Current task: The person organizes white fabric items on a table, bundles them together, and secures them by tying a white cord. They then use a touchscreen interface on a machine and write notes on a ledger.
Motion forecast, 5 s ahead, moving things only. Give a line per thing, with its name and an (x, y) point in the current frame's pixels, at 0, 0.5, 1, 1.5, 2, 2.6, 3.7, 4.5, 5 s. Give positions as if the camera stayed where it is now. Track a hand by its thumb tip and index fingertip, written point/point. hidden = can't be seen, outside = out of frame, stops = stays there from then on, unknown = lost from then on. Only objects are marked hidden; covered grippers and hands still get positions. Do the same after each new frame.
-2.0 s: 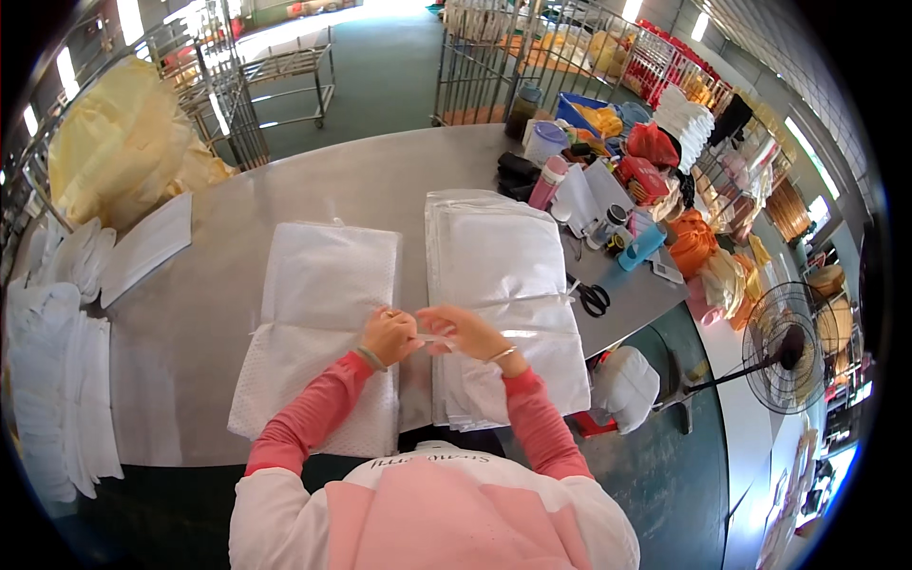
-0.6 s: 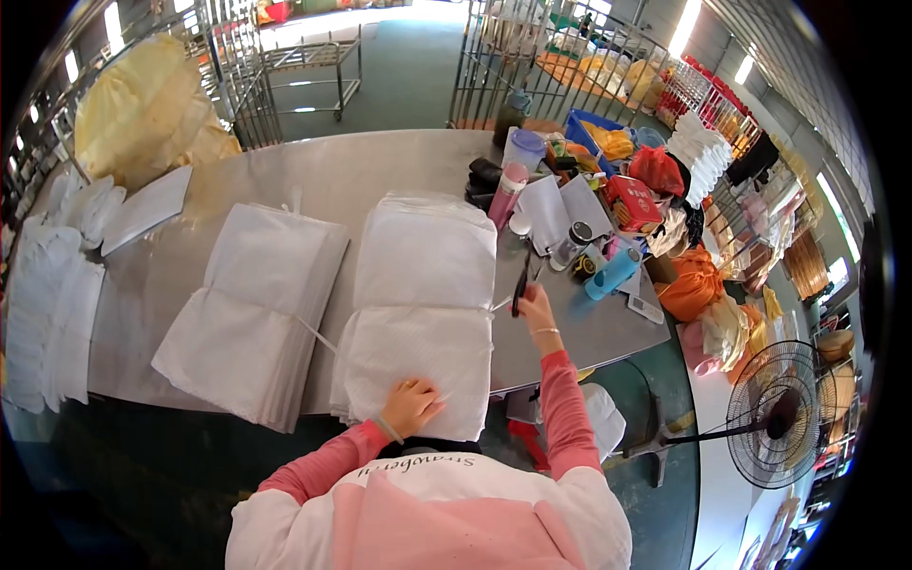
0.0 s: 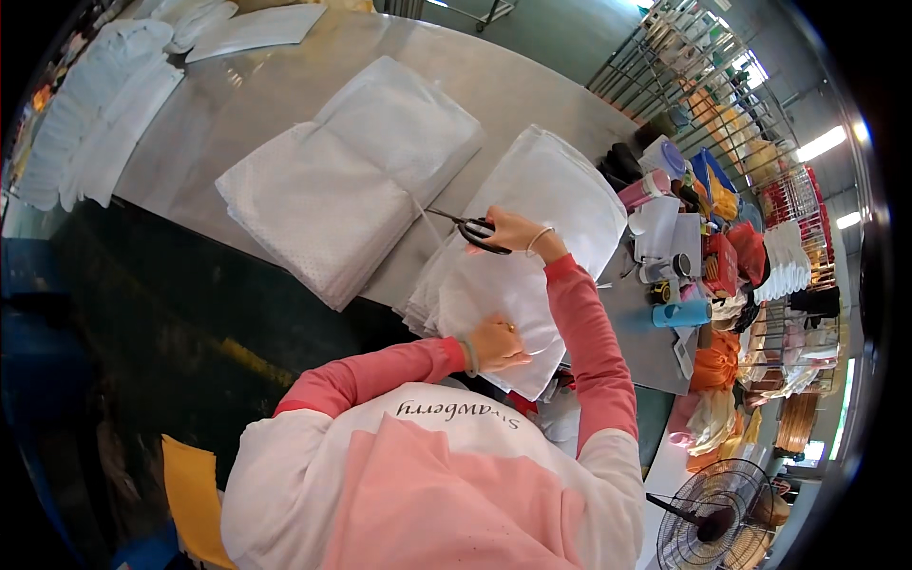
black-handled scissors: (472, 228) (456, 235) (457, 243) (569, 405) (599, 379) (618, 362) (619, 343) hidden hidden
white fabric cord strip: (522, 355) (516, 362) (517, 388) (535, 315) (561, 436) (584, 404) (595, 353) hidden hidden
left hand: (529, 362)/(508, 357) (510, 372)/(493, 369) (511, 393)/(486, 390) (523, 306)/(482, 312) (527, 455)/(507, 451) (548, 445)/(538, 449) (593, 445)/(597, 432) unknown
right hand: (470, 247)/(493, 227) (450, 248)/(472, 242) (450, 258)/(477, 253) (547, 421)/(548, 390) (575, 430)/(579, 431) (592, 365)/(601, 361) (500, 513)/(501, 512) outside outside

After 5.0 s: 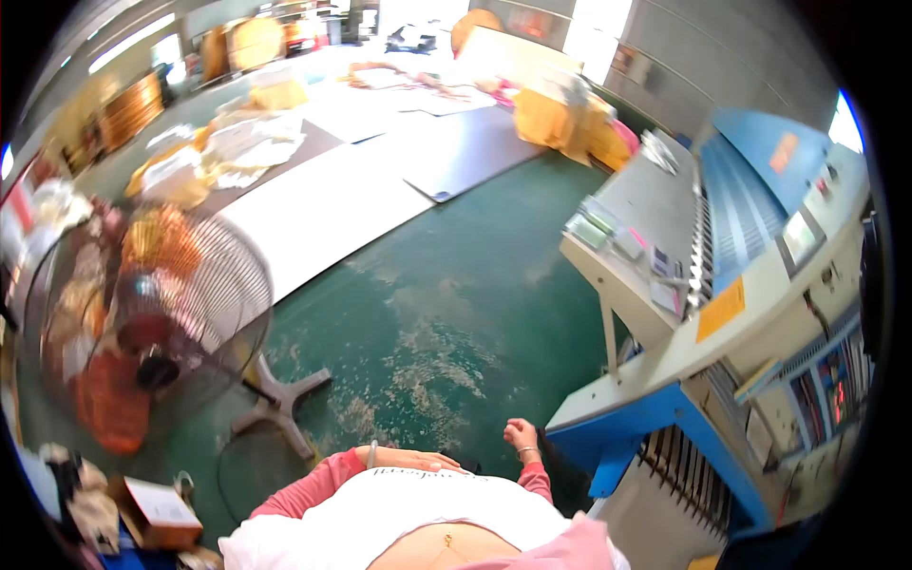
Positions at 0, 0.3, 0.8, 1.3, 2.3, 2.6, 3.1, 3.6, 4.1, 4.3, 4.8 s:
right hand: (509, 427)/(509, 422) (568, 396)/(570, 393) (734, 297)/(758, 299) (793, 257)/(806, 256) (794, 261)/(811, 256) (800, 267)/(816, 262) (800, 261)/(814, 265) (798, 252)/(811, 258) (638, 272)/(643, 272) (605, 266)/(610, 270) (601, 267)/(602, 273)

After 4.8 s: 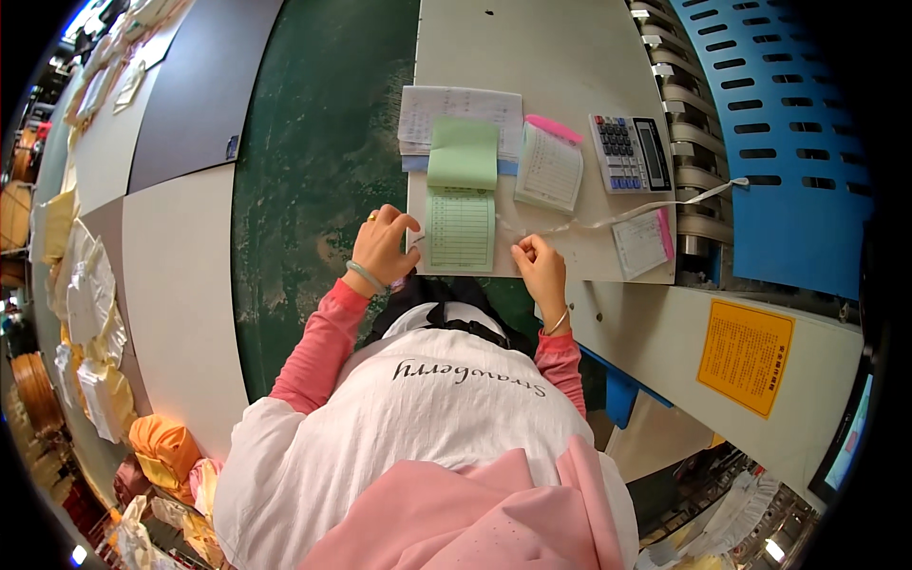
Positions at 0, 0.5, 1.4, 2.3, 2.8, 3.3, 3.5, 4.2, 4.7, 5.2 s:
ledger pad with pink binding: (549, 165) (549, 165) (549, 165) (548, 163) (553, 161) (556, 187) (557, 191) (542, 187) (548, 188) (541, 189)
pen on a white tether: (510, 229) (514, 221) (521, 204) (586, 182) (604, 183) (632, 173) (603, 207) (613, 260) (636, 274) (623, 226)
beige cardboard sheet with scribbles: hidden hidden hidden hidden hidden (548, 214) (551, 223) (572, 239) (599, 243) (576, 199)
left hand: (411, 247)/(415, 230) (420, 243)/(419, 235) (440, 211)/(447, 180) (488, 170)/(508, 154) (510, 154)/(538, 131) (534, 164)/(533, 158) (530, 154)/(527, 153) (527, 170)/(527, 127) (534, 228)/(542, 187) (533, 154)/(526, 125)
right hand: (517, 249)/(523, 253) (498, 267)/(500, 276) (536, 190)/(520, 200) (574, 185)/(574, 191) (580, 184)/(584, 175) (620, 165)/(610, 162) (582, 206)/(594, 214) (594, 258)/(599, 260) (616, 266)/(620, 266) (598, 221)/(602, 223)

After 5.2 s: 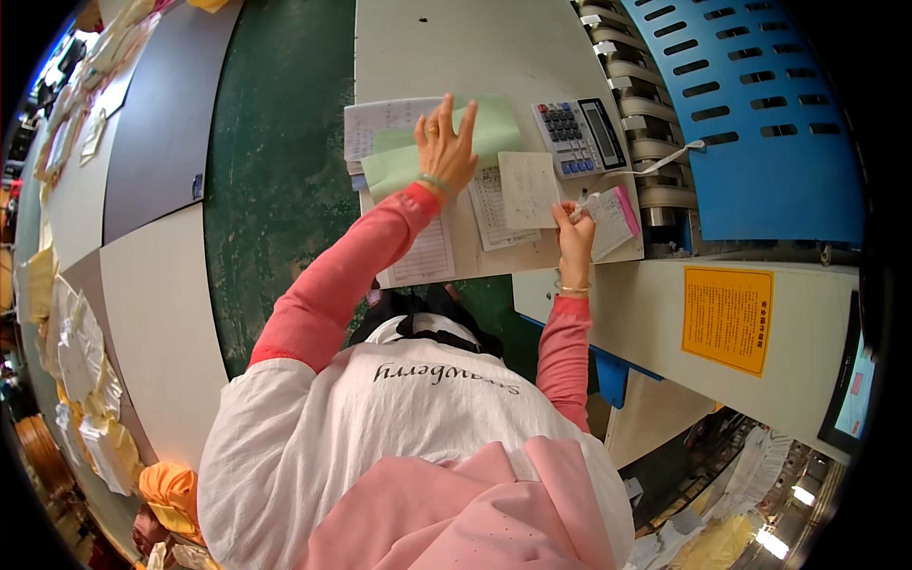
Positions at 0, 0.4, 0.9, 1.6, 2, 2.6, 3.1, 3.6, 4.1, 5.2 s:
pen on a white tether: (580, 208) (587, 204) (590, 217) (584, 201) (598, 222) (580, 195) (593, 218) (576, 193) (606, 214) (581, 201)
beige cardboard sheet with scribbles: (529, 190) (538, 181) (537, 196) (533, 181) (547, 201) (528, 178) (542, 198) (525, 177) (556, 192) (528, 188)
left hand: (479, 152)/(468, 125) (495, 246)/(493, 188) (486, 155)/(469, 138) (490, 234)/(489, 194) (488, 162)/(474, 147) (491, 240)/(494, 190) (487, 158)/(476, 139) (492, 231)/(491, 192) (488, 212)/(487, 195) (461, 130)/(455, 123)
right hand: (555, 208)/(560, 208) (566, 198)/(569, 199) (567, 213)/(571, 214) (560, 198)/(564, 198) (575, 218)/(579, 218) (555, 193)/(559, 194) (572, 211)/(576, 211) (550, 190)/(555, 191) (583, 209)/(587, 208) (556, 201)/(558, 202)

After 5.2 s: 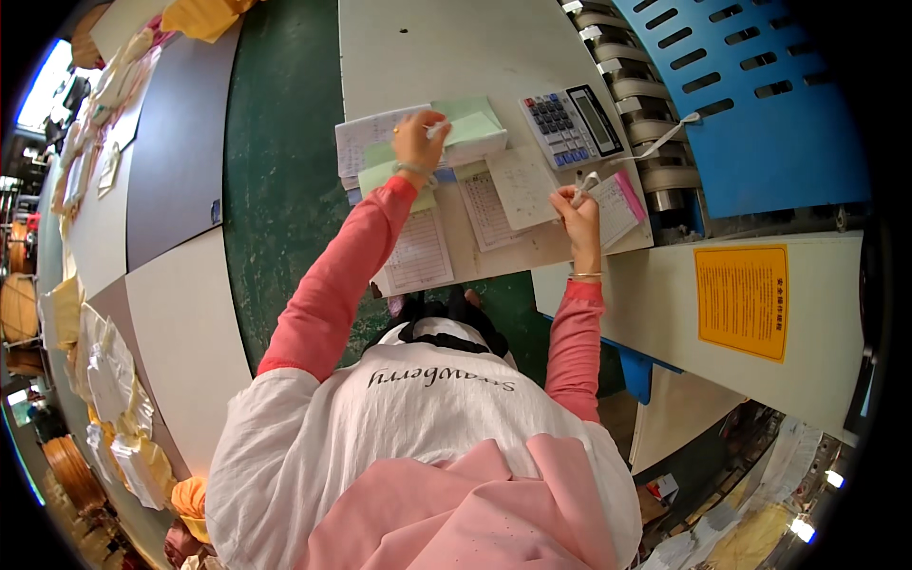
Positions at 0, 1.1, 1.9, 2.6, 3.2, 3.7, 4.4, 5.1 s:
pen on a white tether: (581, 192) (573, 192) (604, 224) (589, 194) (529, 169) (519, 176) (524, 179) (528, 176)
beige cardboard sheet with scribbles: (524, 185) (516, 185) (550, 207) hidden hidden hidden hidden hidden
left hand: (451, 134)/(445, 128) (452, 143)/(451, 139) (466, 166)/(468, 165) (468, 196)/(468, 188) stops
right hand: (555, 195)/(558, 196) (547, 195)/(551, 196) (579, 220)/(583, 219) (572, 172)/(548, 183) (502, 164)/(510, 171) (498, 173)/(508, 180) (502, 175)/(512, 183) (505, 174)/(516, 182)

